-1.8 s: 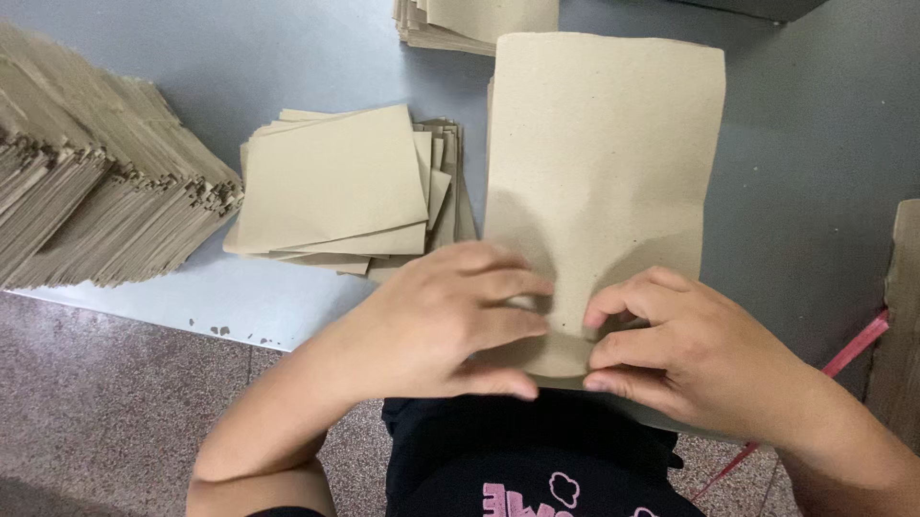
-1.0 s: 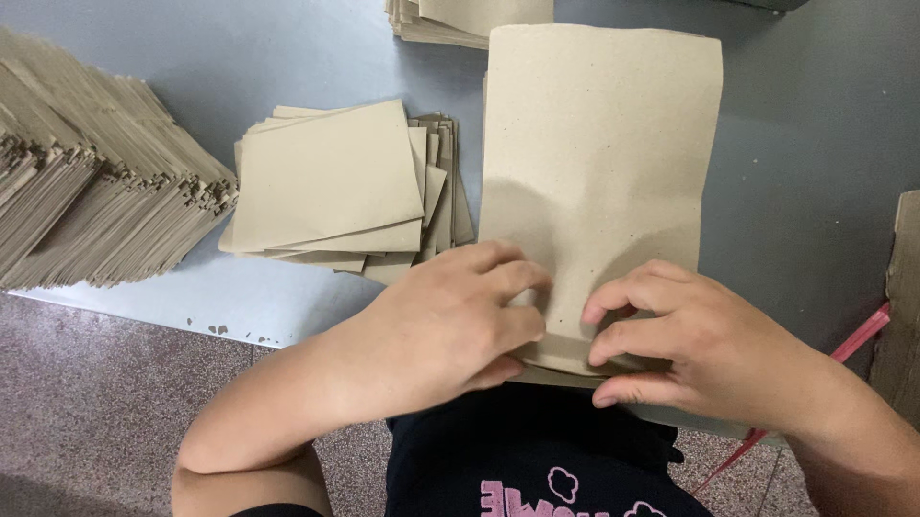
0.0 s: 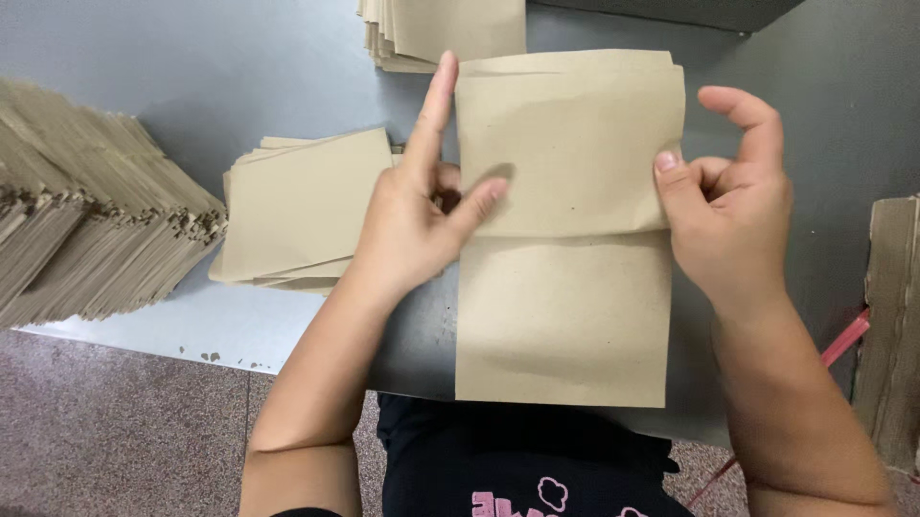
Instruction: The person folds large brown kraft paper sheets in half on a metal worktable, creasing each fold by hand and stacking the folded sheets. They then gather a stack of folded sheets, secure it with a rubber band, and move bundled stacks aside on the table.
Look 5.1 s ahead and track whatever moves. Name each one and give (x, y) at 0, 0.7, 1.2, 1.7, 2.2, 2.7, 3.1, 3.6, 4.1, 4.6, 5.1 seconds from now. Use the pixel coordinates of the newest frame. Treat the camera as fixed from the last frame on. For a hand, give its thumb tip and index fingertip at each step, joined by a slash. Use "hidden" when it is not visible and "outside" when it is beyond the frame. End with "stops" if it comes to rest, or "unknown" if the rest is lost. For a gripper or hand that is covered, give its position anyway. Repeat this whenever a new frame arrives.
brown kraft paper sheet: (568, 151) (576, 212) (578, 200) (578, 203) (469, 194) (334, 227) stops
brown kraft paper sheet: (563, 316) (563, 316) (563, 316) (563, 316) (563, 316) (563, 316) (572, 224) (573, 229) (573, 156) (579, 148) (576, 143)
left hand: (503, 184)/(438, 55) (502, 257)/(470, 155) (498, 212)/(504, 202) (514, 284)/(482, 178) (416, 287)/(433, 257) (477, 419)/(482, 361) (506, 417)/(506, 380) (490, 313)/(541, 284) (505, 149)/(447, 35) (500, 137)/(479, 83) (490, 130)/(526, 42)
right hand: (666, 158)/(708, 112) (668, 243)/(685, 223) (666, 220)/(679, 204) (621, 330)/(624, 286) (578, 413)/(566, 361) (591, 410)/(566, 358) (592, 403)/(564, 356) (682, 480)/(606, 352) (659, 160)/(732, 99) (647, 165)/(681, 125) (584, 207)/(592, 157)

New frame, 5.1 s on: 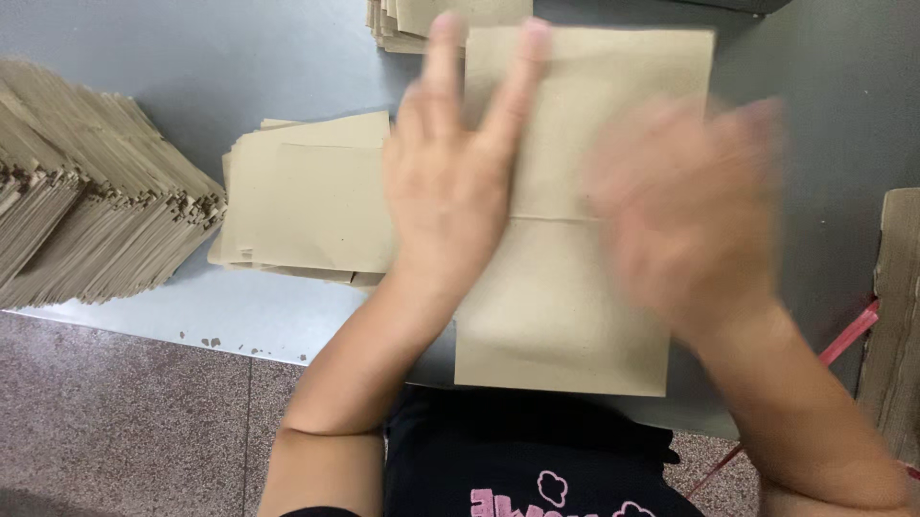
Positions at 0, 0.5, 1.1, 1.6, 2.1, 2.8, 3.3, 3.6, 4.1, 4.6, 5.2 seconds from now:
brown kraft paper sheet: (582, 126) (593, 129) (513, 154) (336, 202) stops
brown kraft paper sheet: (561, 306) (561, 306) (561, 306) (561, 306) (581, 203) (581, 204) (579, 205) (579, 205) (580, 204) (578, 207) (574, 214)
left hand: (493, 114)/(532, 21) (554, 243)/(577, 182) (440, 244)/(483, 218) (464, 391)/(454, 371) (541, 342)/(514, 310) (502, 405)/(514, 334) (493, 403)/(511, 341) (495, 395)/(508, 341) (493, 386)/(501, 343) (488, 376)/(520, 335) (495, 278)/(535, 264)
right hand: (589, 193)/(598, 141) (680, 278)/(696, 249) (581, 416)/(578, 364) (573, 405)/(570, 361) (577, 390)/(594, 346) (588, 399)/(602, 351) (587, 398)/(602, 352) (592, 398)/(602, 350) (595, 384)/(605, 345) (592, 388)/(600, 348) (665, 306)/(648, 290)

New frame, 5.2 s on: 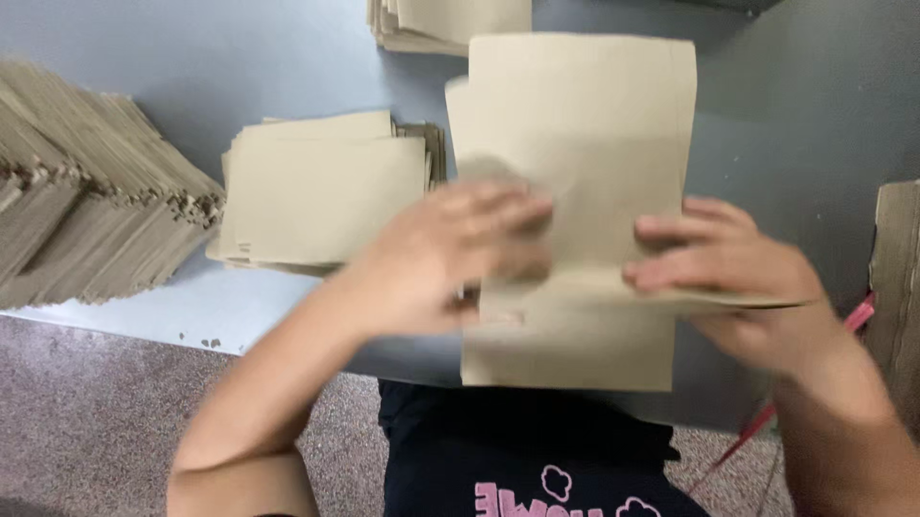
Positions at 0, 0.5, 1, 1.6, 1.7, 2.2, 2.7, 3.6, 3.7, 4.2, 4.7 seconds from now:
brown kraft paper sheet: (575, 208) (577, 193) (570, 192) (569, 184) (568, 184) (567, 187) (324, 218) stops
brown kraft paper sheet: (568, 349) (568, 349) (568, 349) (568, 349) (568, 349) (568, 349) (568, 349) (576, 202) (576, 202) (580, 223) (573, 196)
left hand: (496, 274)/(536, 259) (500, 241)/(421, 126) (488, 228)/(505, 193) (526, 273)/(506, 187) (531, 277)/(507, 184) (516, 290)/(555, 243) (317, 283)/(344, 257) (502, 387)/(517, 356) (493, 365)/(526, 329) (474, 270)/(513, 242) (493, 236)/(466, 131)
right hand: (665, 301)/(648, 285) (634, 225)/(709, 127) (650, 208)/(671, 160) (575, 268)/(571, 244) (535, 330)/(535, 269) (641, 335)/(656, 294) (583, 403)/(567, 348) (596, 397)/(581, 347) (590, 391)/(576, 347) (648, 248)/(651, 219) (639, 238)/(702, 149)

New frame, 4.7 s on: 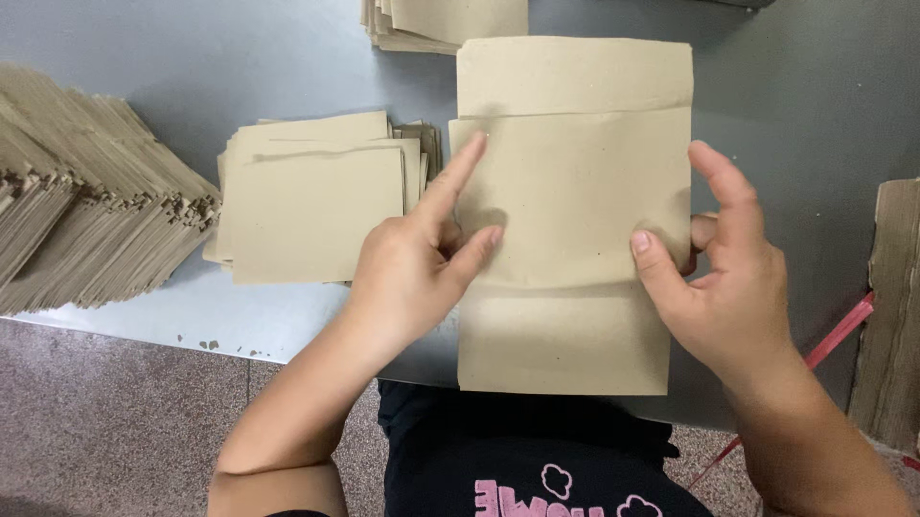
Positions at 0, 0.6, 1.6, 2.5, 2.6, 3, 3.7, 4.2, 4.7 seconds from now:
brown kraft paper sheet: (571, 198) (566, 193) (342, 205) (342, 205) (342, 205) (342, 205) (342, 205) (342, 205) hidden
brown kraft paper sheet: (563, 342) (563, 342) (563, 342) (574, 219) (583, 202) (574, 202) (553, 200) (558, 200) (353, 216)
left hand: (491, 238)/(464, 133) (517, 287)/(497, 190) (453, 369)/(457, 349) (481, 269)/(512, 254) (477, 268)/(497, 244) (480, 256)/(434, 144) (519, 287)/(492, 207) (493, 296)/(481, 219) (319, 262)/(282, 211)
right hand: (638, 239)/(701, 150) (585, 323)/(586, 282) (578, 397)/(559, 352) (663, 255)/(660, 233) (658, 260)/(664, 245) (654, 253)/(661, 265) (579, 278)/(600, 247) (639, 342)/(655, 302) (589, 396)/(584, 356)

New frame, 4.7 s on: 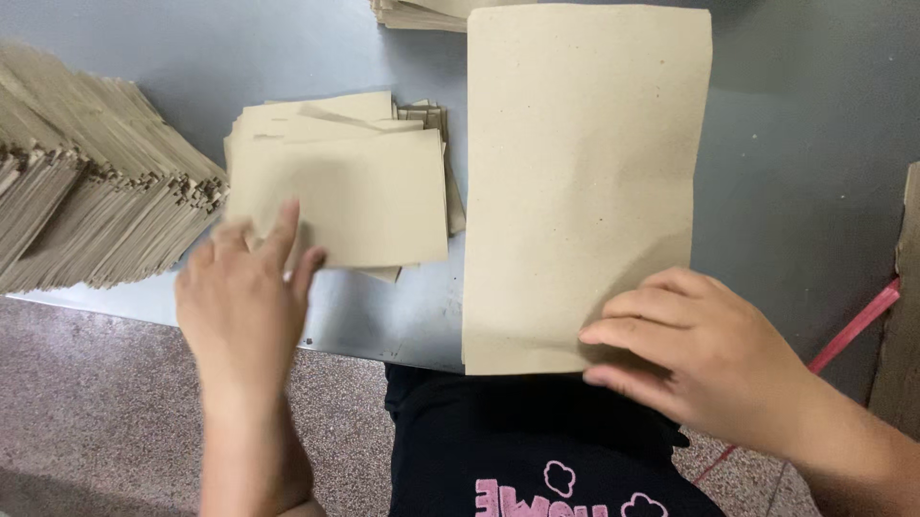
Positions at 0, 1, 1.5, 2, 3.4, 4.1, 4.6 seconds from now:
brown kraft paper sheet: (582, 190) (602, 185) (588, 176) (590, 176) (338, 180) stops
brown kraft paper sheet: hidden (573, 324) (573, 324) (573, 324) (588, 188) (588, 157) (584, 210)
left hand: (326, 247)/(289, 194) (521, 214)/(505, 106) (511, 199)/(520, 181) (534, 265)/(511, 175) (449, 349)/(458, 282) (524, 209)/(477, 81) (502, 254)/(444, 148)
right hand: (597, 382)/(593, 342) (687, 228)/(760, 139) (676, 210)/(727, 156) (571, 320)/(575, 266) (598, 381)/(567, 335) (671, 199)/(696, 159) (675, 253)/(746, 182)

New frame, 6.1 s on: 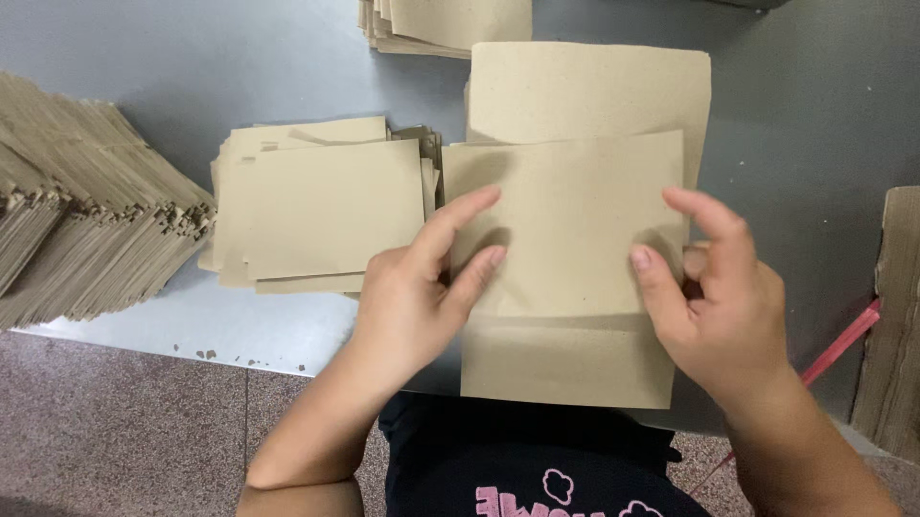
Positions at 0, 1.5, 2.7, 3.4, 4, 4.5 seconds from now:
brown kraft paper sheet: (565, 227) (364, 199) (308, 208) (308, 208) (308, 208) hidden
brown kraft paper sheet: (566, 362) (566, 362) (577, 227) (570, 211) (580, 212) (329, 210)
left hand: (496, 258)/(487, 192) (336, 262)/(361, 222) (502, 285)/(485, 276) (498, 278)/(505, 249) (527, 311)/(547, 237) (322, 278)/(343, 248)
right hand: (641, 250)/(678, 195) (592, 411)/(580, 362) (634, 296)/(646, 256) (632, 245)/(702, 155) (696, 339)/(700, 331) (586, 415)/(581, 367)

